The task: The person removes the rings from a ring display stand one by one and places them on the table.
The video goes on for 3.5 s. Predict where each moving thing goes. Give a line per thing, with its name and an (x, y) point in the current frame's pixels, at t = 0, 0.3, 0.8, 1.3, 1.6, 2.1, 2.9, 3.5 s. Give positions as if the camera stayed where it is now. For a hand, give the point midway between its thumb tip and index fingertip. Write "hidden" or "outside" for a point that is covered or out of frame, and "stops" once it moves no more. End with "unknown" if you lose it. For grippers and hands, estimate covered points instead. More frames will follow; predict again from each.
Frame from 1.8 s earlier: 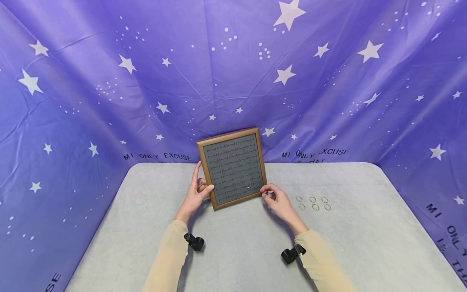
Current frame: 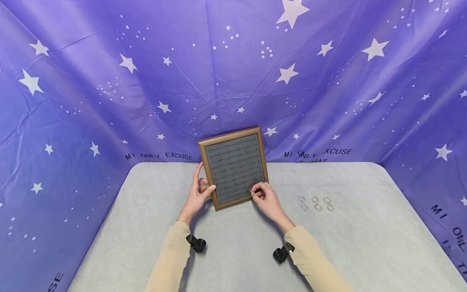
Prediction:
small metal ring: (252, 193) (256, 195) (262, 196) (270, 196) (274, 198) (284, 202) (301, 206) (306, 215)
right hand: (256, 194) (259, 196) (266, 198) (274, 199) (278, 200) (288, 203) (307, 208) (312, 216)

